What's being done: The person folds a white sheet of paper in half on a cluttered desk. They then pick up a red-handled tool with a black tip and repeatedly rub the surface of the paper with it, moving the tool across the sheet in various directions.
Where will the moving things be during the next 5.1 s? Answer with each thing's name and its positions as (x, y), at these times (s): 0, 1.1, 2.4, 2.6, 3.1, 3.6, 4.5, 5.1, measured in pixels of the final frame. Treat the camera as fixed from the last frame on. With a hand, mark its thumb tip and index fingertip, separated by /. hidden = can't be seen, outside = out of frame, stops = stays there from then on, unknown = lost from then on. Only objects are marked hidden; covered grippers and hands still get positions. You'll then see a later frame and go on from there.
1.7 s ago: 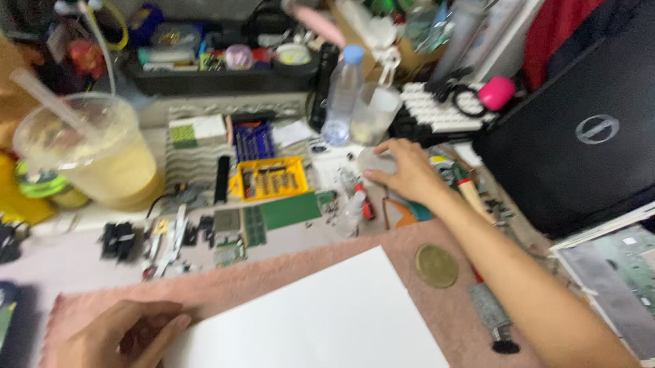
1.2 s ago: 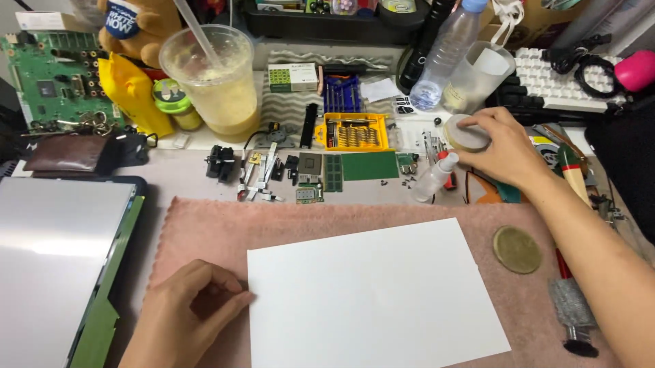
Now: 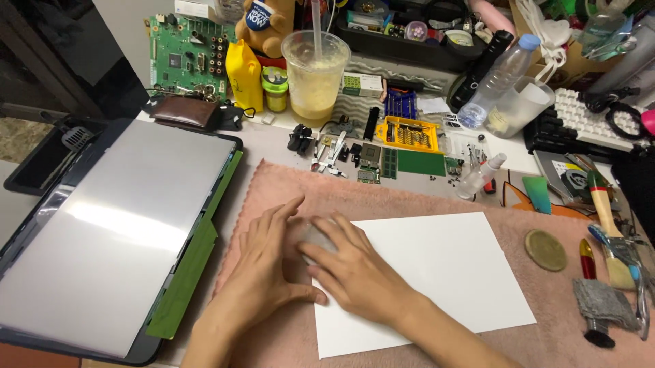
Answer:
round grey-topped sponge pad: (319, 243) (329, 250) (401, 244) (356, 247) (466, 236) (318, 250) (320, 263) (472, 250)
left hand: (328, 302)/(302, 202) (325, 305)/(291, 197) (318, 300)/(296, 198) (315, 299)/(294, 197) (321, 303)/(299, 203) (307, 295)/(285, 194) (303, 292)/(308, 229) (323, 325)/(312, 236)
right hand: (310, 270)/(301, 250) (322, 273)/(309, 236) (389, 255)/(383, 220) (344, 269)/(334, 229) (450, 240)/(454, 209) (302, 269)/(298, 226) (301, 289)/(301, 244) (460, 254)/(462, 222)

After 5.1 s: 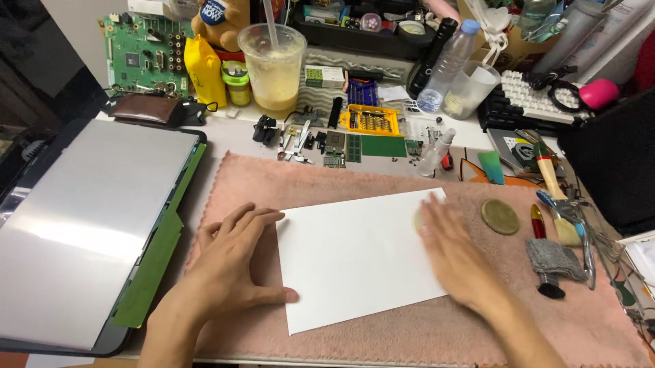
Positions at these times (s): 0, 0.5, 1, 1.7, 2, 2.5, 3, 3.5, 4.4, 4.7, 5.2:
round grey-topped sponge pad: (433, 221) (304, 254) (430, 234) (413, 248) (420, 251) (327, 281) (424, 263) (304, 278) (307, 288) (306, 264) (322, 273)
left hand: (296, 304)/(281, 221) (292, 303)/(278, 219) (303, 289)/(289, 227) (273, 241)/(281, 234) (283, 250)/(283, 233) (276, 252)/(277, 230) (284, 249)/(282, 231) (276, 240)/(271, 239) (266, 249)/(275, 223) (260, 230)/(275, 218) (284, 235)/(284, 224)
right hand: (421, 224)/(424, 197) (289, 279)/(275, 248) (419, 243)/(414, 207) (413, 274)/(398, 233) (410, 269)/(402, 231) (317, 324)/(304, 268) (409, 284)/(408, 242) (290, 303)/(281, 264) (299, 321)/(282, 287) (304, 287)/(284, 251) (314, 300)/(297, 258)

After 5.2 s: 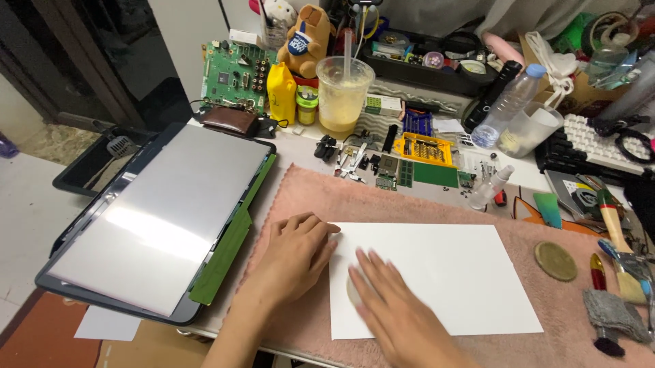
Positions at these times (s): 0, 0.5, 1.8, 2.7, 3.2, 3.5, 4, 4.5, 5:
round grey-topped sponge pad: (368, 286) (369, 237) (409, 294) (421, 252) (460, 307) (438, 238) (491, 303) (487, 275) (469, 234)
left hand: (337, 245)/(336, 235) (339, 266)/(342, 242) (388, 320)/(377, 267) (377, 321)/(382, 278) (407, 324)/(373, 275) (404, 326)/(387, 262) (406, 336)/(381, 268) (412, 340)/(384, 269) (379, 278)/(382, 270)
right hand: (358, 311)/(347, 268) (358, 251)/(352, 219) (400, 314)/(390, 273) (410, 263)/(406, 233) (450, 328)/(443, 285) (426, 249)/(426, 224) (485, 326)/(475, 281) (479, 298)/(471, 259) (463, 251)/(461, 220)

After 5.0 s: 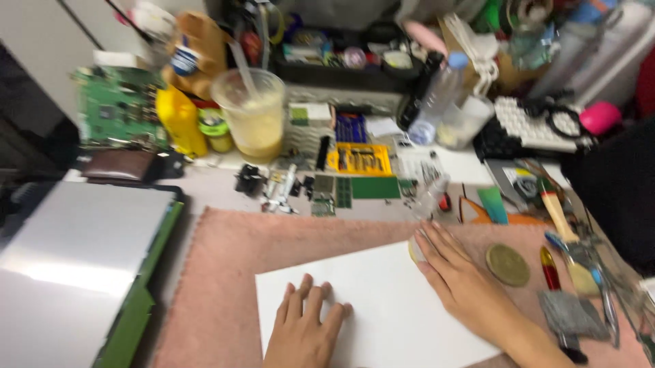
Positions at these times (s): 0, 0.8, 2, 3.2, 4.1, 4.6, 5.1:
white sheet of paper: (374, 325) (374, 325) (367, 332) (364, 323) (355, 305) (368, 323) (380, 316)
round grey-topped sponge pad: (427, 248) (268, 294) (399, 288) (382, 319) (524, 308) stops
left hand: (339, 319)/(341, 308) (274, 323)/(258, 261) (247, 290)/(247, 260) (255, 306)/(259, 289) (211, 282)/(213, 277) (220, 288)/(232, 274) (227, 291)/(238, 276)
right hand: (424, 269)/(416, 233) (263, 321)/(248, 292) (388, 310)/(373, 285) (383, 354)/(356, 314) (505, 317)/(504, 289) (520, 304)/(500, 277) (502, 290)/(497, 272)

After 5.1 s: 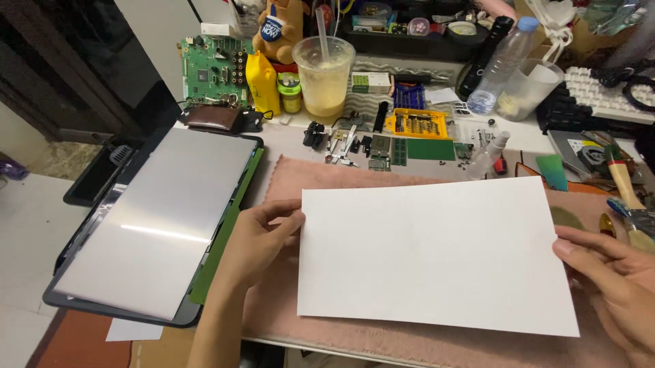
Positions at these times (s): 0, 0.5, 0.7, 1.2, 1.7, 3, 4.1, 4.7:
white sheet of paper: (430, 256) (400, 258) (397, 260) (392, 258) (401, 259) (434, 244) (423, 216) (441, 233)
left hand: (303, 215)/(309, 209) (541, 293)/(528, 246) (585, 288)/(545, 227) (513, 274)/(470, 218) (354, 245)/(336, 203) (306, 221)/(309, 214) (307, 227)/(304, 218) (310, 237)/(311, 226)
right hand: (555, 244)/(551, 230) (514, 274)/(513, 252) (514, 286)/(505, 268) (494, 275)/(490, 249) (496, 274)/(493, 250) (550, 263)/(549, 235) (531, 255)/(532, 244) (565, 248)/(576, 228)

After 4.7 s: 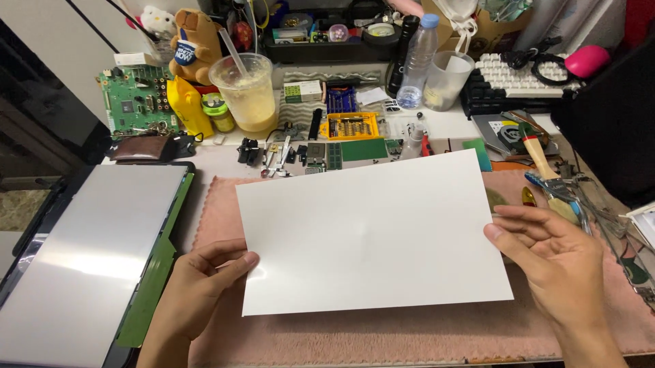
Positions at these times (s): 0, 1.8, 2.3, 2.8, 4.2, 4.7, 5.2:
white sheet of paper: (370, 237) (388, 236) (388, 236) (388, 236) (366, 242) (352, 246) (360, 240)
round grey-topped sponge pad: hidden (654, 263) (624, 294) (532, 152) (456, 141) stops
small clear spray bottle: (413, 143) (413, 143) (413, 143) (413, 143) (397, 173) (374, 215) (398, 213)
right hand: (490, 231)/(498, 211) (616, 286)/(634, 231) (601, 326)/(596, 271) (526, 174)/(530, 148) (392, 167)/(389, 133) (374, 185)/(353, 170) (400, 183)/(380, 173)

